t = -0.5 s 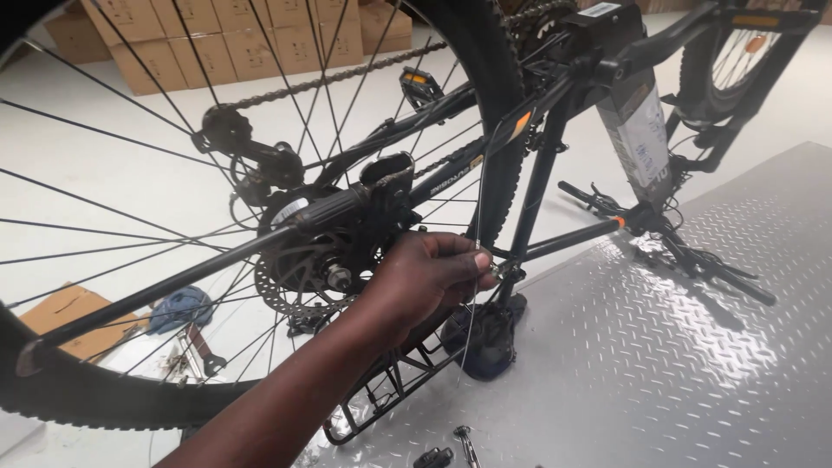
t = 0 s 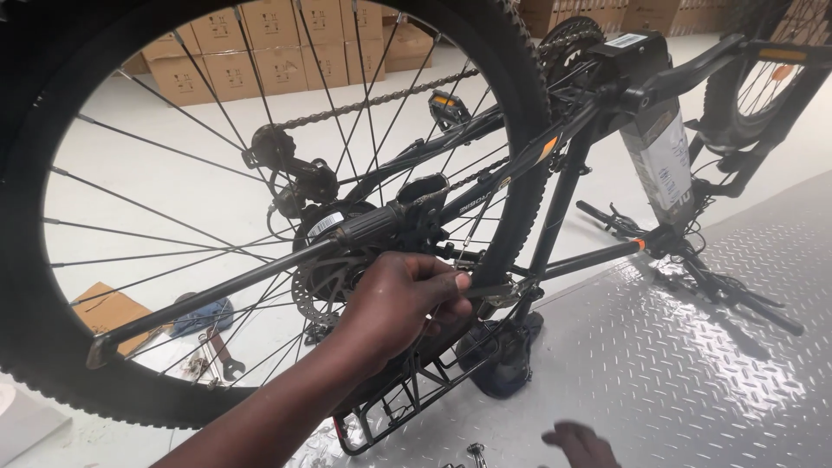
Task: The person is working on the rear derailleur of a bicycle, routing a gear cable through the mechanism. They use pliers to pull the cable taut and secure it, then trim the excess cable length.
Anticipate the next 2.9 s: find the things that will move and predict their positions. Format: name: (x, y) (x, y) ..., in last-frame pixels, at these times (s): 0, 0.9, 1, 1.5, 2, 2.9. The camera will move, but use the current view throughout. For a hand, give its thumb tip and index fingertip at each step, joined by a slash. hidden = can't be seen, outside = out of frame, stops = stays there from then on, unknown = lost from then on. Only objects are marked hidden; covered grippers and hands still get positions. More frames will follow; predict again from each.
thin silver steel cable: (463, 270) (447, 291) (448, 297) (456, 210) (468, 205) (480, 263)
left hand: (466, 278)/(466, 287) (446, 335)/(448, 346) (441, 340)/(442, 347) (428, 218)/(433, 202) (452, 195)/(475, 158) (451, 304)/(438, 316)

